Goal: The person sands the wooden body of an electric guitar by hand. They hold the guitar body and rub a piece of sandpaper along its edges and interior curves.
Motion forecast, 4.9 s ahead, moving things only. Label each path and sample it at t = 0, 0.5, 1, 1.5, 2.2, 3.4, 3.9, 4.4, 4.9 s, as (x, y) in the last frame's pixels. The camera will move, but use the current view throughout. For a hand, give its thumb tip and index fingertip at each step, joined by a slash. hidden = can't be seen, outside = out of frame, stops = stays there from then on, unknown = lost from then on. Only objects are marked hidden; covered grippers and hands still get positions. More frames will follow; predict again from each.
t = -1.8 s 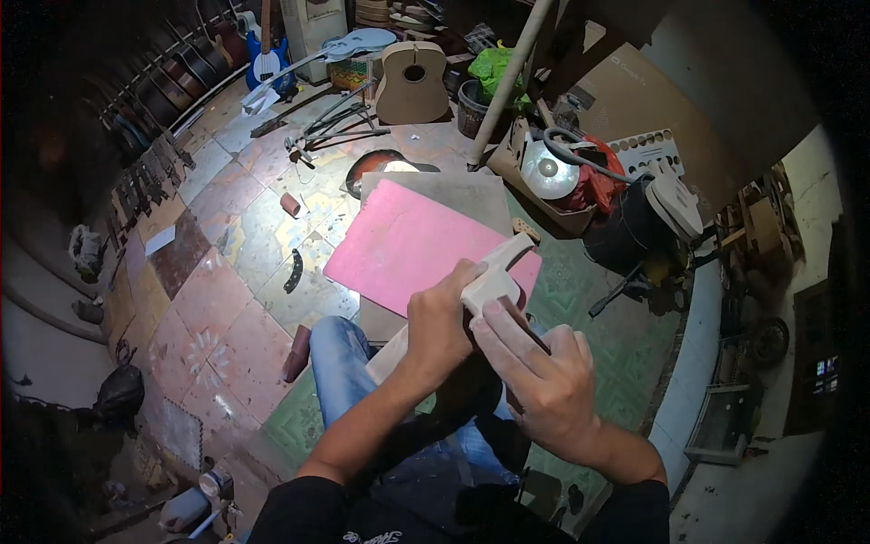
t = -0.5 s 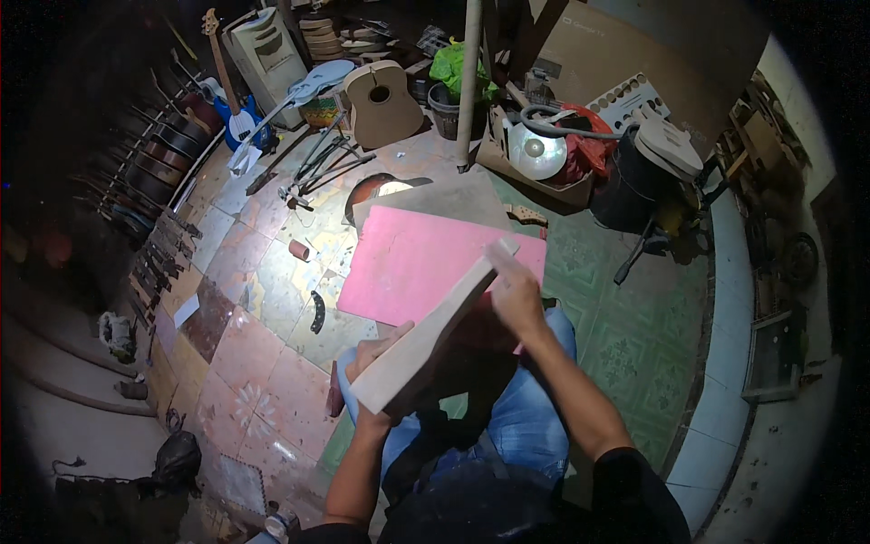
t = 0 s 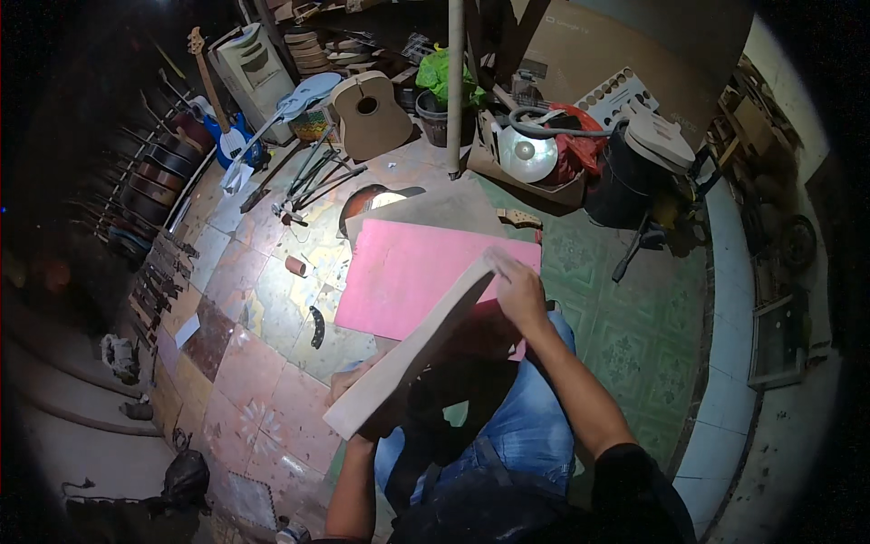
unfinished wooden electric guitar body: (415, 354) (408, 357) (400, 346) (399, 326) (420, 287) (407, 292) (411, 293) stops
piece of reddish-brown sandpaper: (495, 258) (486, 268) (501, 280) (499, 268) (521, 242) (512, 246) (513, 251) (514, 252) (520, 254)
left hand: (392, 382)/(375, 365) (389, 380)/(368, 363) (368, 382)/(339, 360) (280, 361)/(293, 339) (320, 303)/(319, 297) (336, 322)/(290, 318) (410, 316)/(374, 287) (340, 319)/(303, 309) (334, 321)/(306, 309)
right hand: (497, 286)/(484, 265) (498, 285)/(486, 263) (506, 292)/(497, 278) (488, 294)/(485, 265) (510, 268)/(512, 235) (499, 273)/(501, 237) stops

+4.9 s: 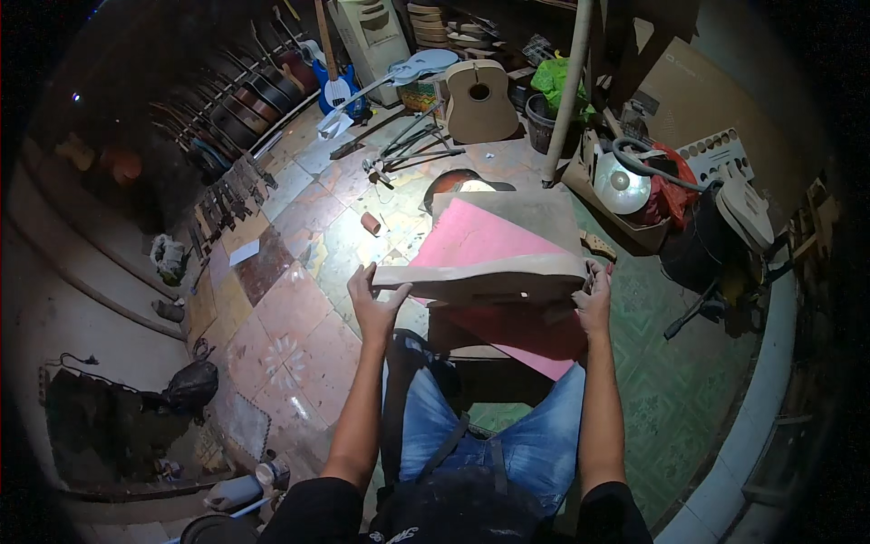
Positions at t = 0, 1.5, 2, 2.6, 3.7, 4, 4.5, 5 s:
unfinished wooden electric guitar body: (481, 282) (492, 293) (494, 295) (491, 290) (490, 279) (493, 280) (478, 293) (458, 292)
piece of reddish-brown sandpaper: (590, 276) (490, 278) (487, 291) (465, 293) (455, 295) (457, 291) (517, 244) (544, 239)
left hand: (394, 283)/(370, 263) (453, 315)/(422, 293) (461, 329)/(423, 306) (444, 324)/(411, 307) (438, 314)/(411, 300) (436, 310)/(412, 298) (428, 321)/(402, 314) (380, 300)/(361, 284)
right hand: (569, 292)/(580, 260) (495, 319)/(486, 279) (490, 331)/(478, 286) (476, 336)/(463, 293) (467, 336)/(456, 289) (470, 326)/(458, 284) (517, 271)/(506, 243) (557, 256)/(549, 226)

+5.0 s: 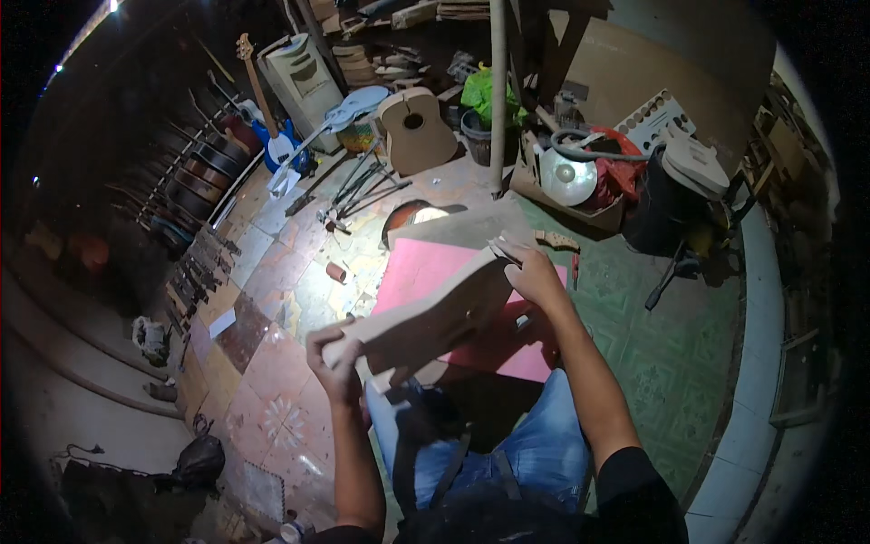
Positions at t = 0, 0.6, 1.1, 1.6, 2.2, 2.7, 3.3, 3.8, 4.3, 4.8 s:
unfinished wooden electric guitar body: (428, 320) (403, 334) (395, 349) (386, 354) (389, 339) (411, 334) (455, 299) (466, 301) stops
piece of reddish-brown sandpaper: (502, 250) (434, 312) (420, 340) (426, 339) (458, 303) (507, 288) (548, 251) (562, 274) (500, 308) (499, 283)
left hand: (357, 342)/(336, 331) (297, 340)/(306, 334) (308, 361)/(320, 358) (319, 364)/(329, 367) (336, 356)/(331, 355) (325, 349)/(329, 350) (370, 313)/(376, 312) (491, 302)/(470, 265) (496, 318)/(494, 294) (472, 284)/(465, 277)
right hand: (517, 264)/(504, 237) (451, 328)/(435, 303) (434, 354)/(415, 331) (444, 353)/(420, 328) (473, 321)/(452, 294) (503, 305)/(502, 272) (540, 262)/(543, 239) (545, 279)/(553, 265) (503, 319)/(499, 311) (526, 318)/(534, 314)

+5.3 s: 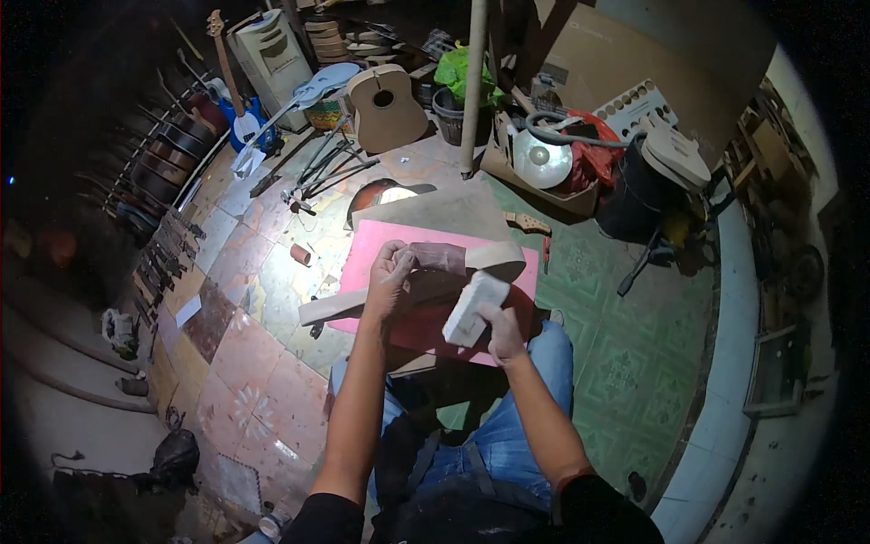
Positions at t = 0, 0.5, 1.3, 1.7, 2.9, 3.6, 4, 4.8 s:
unfinished wooden electric guitar body: (421, 286) (416, 292) (416, 292) (416, 292) (416, 292) (476, 248) (450, 256) (469, 261)
piece of reddish-brown sandpaper: (436, 257) (407, 237) (464, 192) (474, 202) (479, 222) (582, 209) (525, 204) (495, 245)
white sanding block: (474, 309) (468, 202) (471, 204) (477, 221) (487, 235) (584, 226) (538, 210) (498, 253)
left hand: (409, 256)/(405, 248) (386, 246)/(388, 238) (439, 201)/(433, 184) (446, 206)/(444, 192) (457, 221)/(443, 209) (446, 275)/(423, 240) (416, 284)/(388, 251) (447, 285)/(428, 243)
right hand: (478, 305)/(475, 290) (488, 195)/(498, 175) (488, 208)/(467, 203) (495, 212)/(471, 207) (498, 210)/(467, 209) (582, 212)/(588, 202) (526, 216)/(543, 198) (504, 254)/(511, 228)

